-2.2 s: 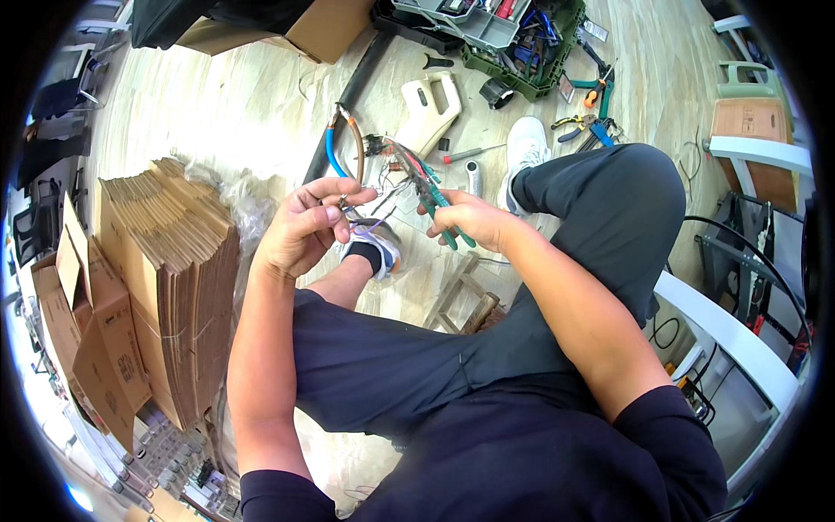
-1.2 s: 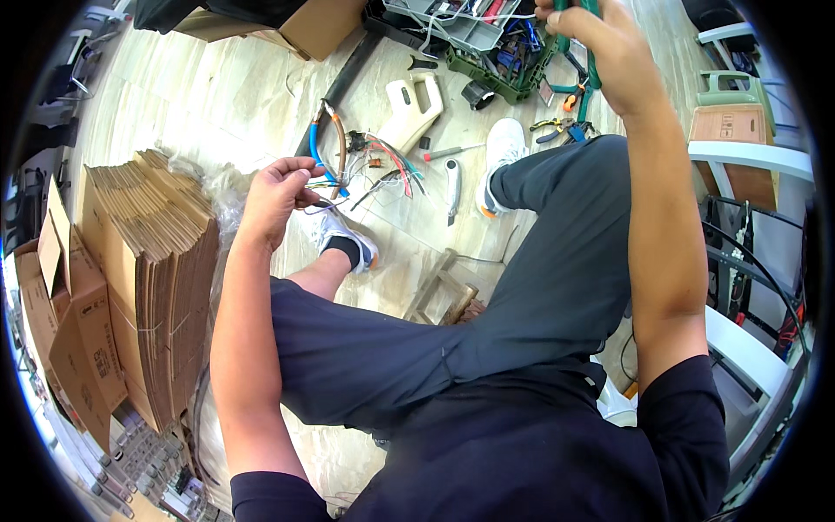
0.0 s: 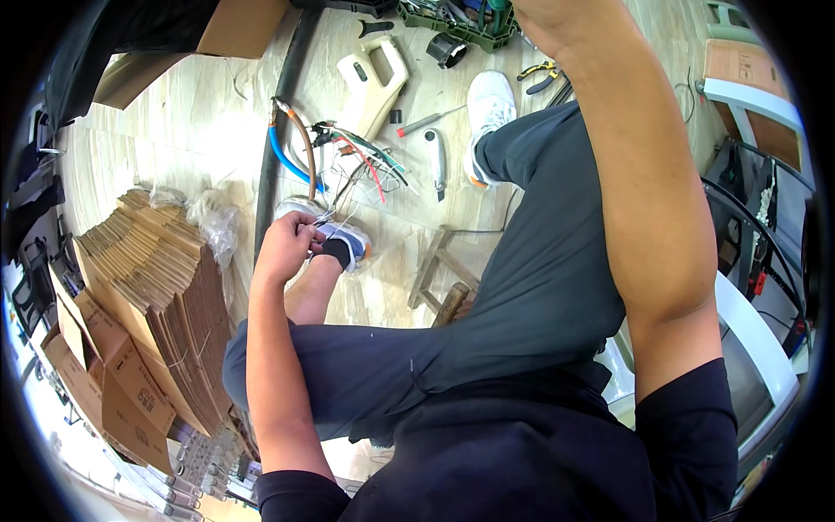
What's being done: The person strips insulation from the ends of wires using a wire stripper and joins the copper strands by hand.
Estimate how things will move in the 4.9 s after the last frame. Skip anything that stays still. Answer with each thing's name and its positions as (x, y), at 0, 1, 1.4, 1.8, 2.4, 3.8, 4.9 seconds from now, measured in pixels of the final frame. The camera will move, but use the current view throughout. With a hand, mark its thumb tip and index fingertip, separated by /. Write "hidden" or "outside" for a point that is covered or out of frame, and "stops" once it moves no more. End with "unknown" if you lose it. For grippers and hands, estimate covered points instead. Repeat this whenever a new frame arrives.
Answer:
green-handled wire stripper: (498, 7) (475, 6) (496, 7) (478, 3) outside (418, 23) outside
bunch of thin white wires: (326, 222) (346, 225) (366, 168) (366, 168) (372, 149) (405, 467) (162, 165)
single white wire: hidden (284, 21) outside outside outside (300, 37) outside
left hand: (309, 228)/(313, 225) (343, 231)/(341, 232) (306, 189)/(289, 177) (402, 208)/(391, 199) (394, 196)/(389, 194) (382, 314)/(393, 324) (208, 146)/(234, 135)
right hand: outside outside outside outside outside outside (243, 6)/(192, 40)

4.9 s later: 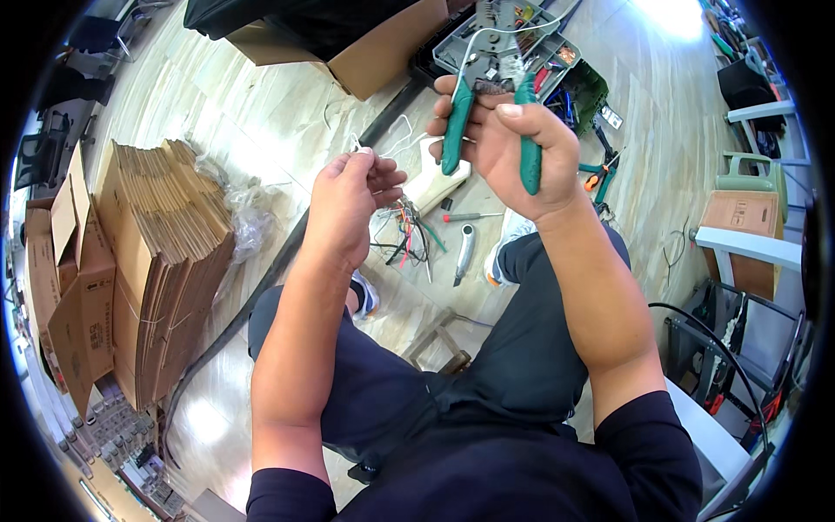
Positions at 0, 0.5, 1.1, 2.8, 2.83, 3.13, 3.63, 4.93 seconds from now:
green-handled wire stripper: (493, 81) (445, 111) (425, 130) (380, 209) (380, 209) (378, 208) (379, 208) (390, 205)
bunch of thin white wires: (385, 146) (375, 134) (357, 129) (312, 129) (312, 129) (318, 129) (320, 125) (292, 112)
single white wire: (489, 31) (439, 77) (365, 76) hidden hidden hidden hidden hidden
left hand: (366, 152)/(383, 157) (379, 140)/(393, 142) (380, 141)/(385, 147) (231, 152)/(258, 138) (232, 151)/(260, 137) (238, 148)/(269, 138) (242, 149)/(274, 138) (235, 148)/(263, 138)
right hand: (505, 107)/(447, 87) (456, 135)/(419, 136) (431, 165)/(412, 155) (411, 219)/(404, 190) (411, 219)/(404, 190) (410, 219)/(403, 190) (410, 219)/(405, 192) (422, 223)/(418, 201)

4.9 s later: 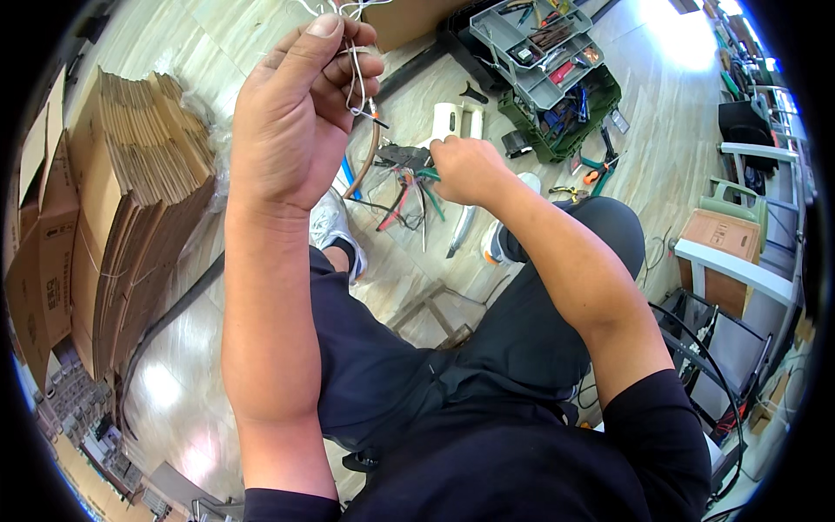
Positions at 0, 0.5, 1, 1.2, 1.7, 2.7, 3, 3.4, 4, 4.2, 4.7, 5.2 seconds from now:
green-handled wire stripper: (415, 159) (468, 171) (464, 171) (474, 190) stops
bunch of thin white wires: (350, 29) (367, 14) (403, 21) (413, 33) (470, 41) (440, 88) (374, 82) (356, 94) (391, 23) (432, 50) (464, 64) (492, 89)
left hand: (312, 25)/(349, 26) (353, 37)/(372, 42) (374, 38)/(401, 44) (390, 43)/(418, 50) (463, 48)/(474, 60) (419, 58)/(443, 68) (314, 13)/(340, 10) (263, 3)/outside (386, 12)/(412, 56) (440, 42)/(440, 92) (473, 60)/(464, 104) (508, 92)/(484, 138)
right hand: (448, 183)/(444, 160) (479, 199)/(492, 167) (469, 183)/(481, 155) (456, 133)/(447, 120) (476, 123)/(462, 127) (477, 142)/(484, 130) (470, 172)/(476, 162) (459, 192)/(459, 184) (486, 152)/(483, 103) (578, 168)/(505, 91) (515, 129)/(506, 111) (519, 125)/(505, 98)

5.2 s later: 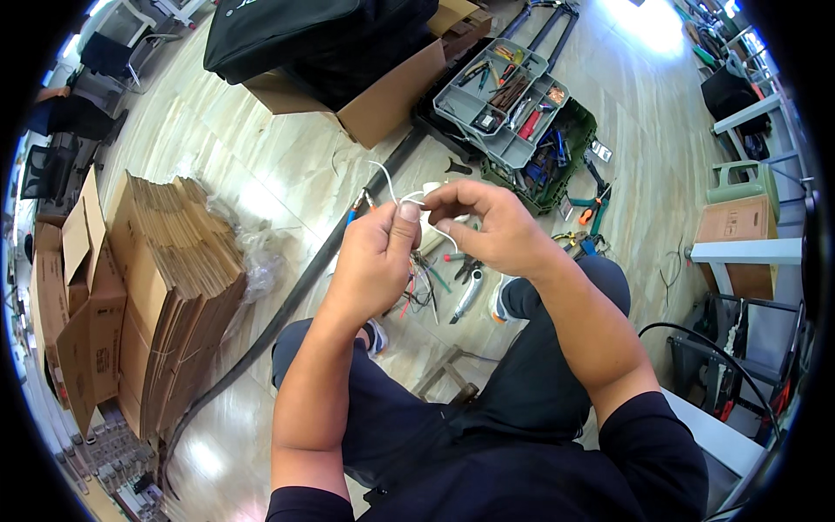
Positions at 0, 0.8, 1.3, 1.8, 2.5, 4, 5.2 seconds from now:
green-handled wire stripper: (467, 266) (467, 266) (467, 266) (467, 266) (467, 266) (439, 206) (451, 202)
bunch of thin white wires: (408, 204) (430, 213) (435, 208) (424, 209) (334, 192) (386, 217) (392, 209)
left hand: (415, 206)/(413, 243) (421, 217)/(411, 269) (426, 215)/(417, 259) (418, 219)/(423, 232) (335, 191)/(340, 201) (388, 224)/(400, 190) (390, 217)/(403, 205)
right hand: (436, 226)/(425, 204) (437, 223)/(426, 221) (440, 208)/(431, 212) (429, 205)/(425, 210) (481, 257)/(467, 240) (478, 225)/(440, 167) (481, 223)/(448, 171)

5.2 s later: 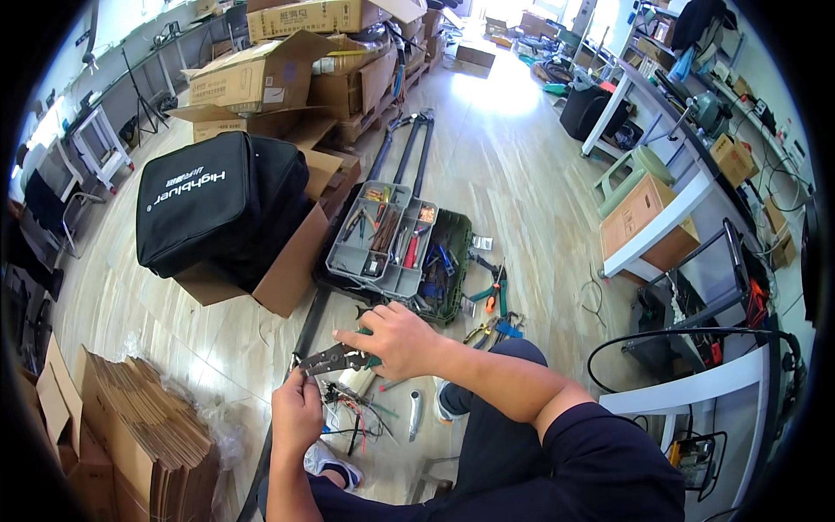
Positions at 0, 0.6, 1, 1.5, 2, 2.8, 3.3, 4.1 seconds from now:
green-handled wire stripper: (347, 356) (336, 358) (339, 360) (341, 359) (341, 350) (351, 325) (334, 348) (337, 360)
bunch of thin white wires: (308, 373) (306, 375) (306, 376) (308, 375) (309, 366) (285, 362) (291, 359) (310, 373)
left hand: (308, 380)/(316, 368) (303, 379)/(309, 356) (305, 380)/(313, 360) (307, 378)/(315, 361) (308, 366)/(317, 359) (291, 362)/(305, 354) (296, 363)/(313, 368) (311, 378)/(317, 369)
right hand: (376, 363)/(336, 336) (372, 362)/(334, 335) (375, 361)/(331, 339) (378, 360)/(334, 337) (378, 358)/(339, 333) (381, 339)/(353, 307) (371, 361)/(335, 332) (374, 363)/(335, 338)

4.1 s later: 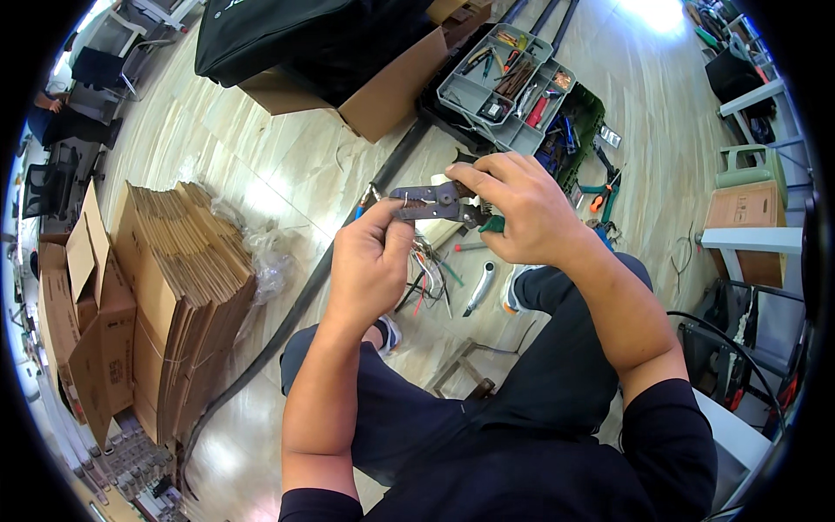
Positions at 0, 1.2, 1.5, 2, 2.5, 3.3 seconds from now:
green-handled wire stripper: (454, 204) (453, 204) (454, 203) (454, 200) (599, 77) (466, 166)
bunch of thin white wires: (406, 211) (401, 216) (402, 216) (402, 212) (368, 216) (360, 197)
left hand: (406, 218)/(416, 208) (401, 218)/(414, 215) (401, 217)/(414, 218) (405, 209)/(422, 210) (378, 214)/(401, 213) (373, 192)/(390, 202)
right hand: (495, 222)/(458, 172) (496, 223)/(454, 175) (496, 223)/(458, 176) (497, 222)/(459, 174) (569, 126)/(556, 84) (492, 209)/(450, 136)

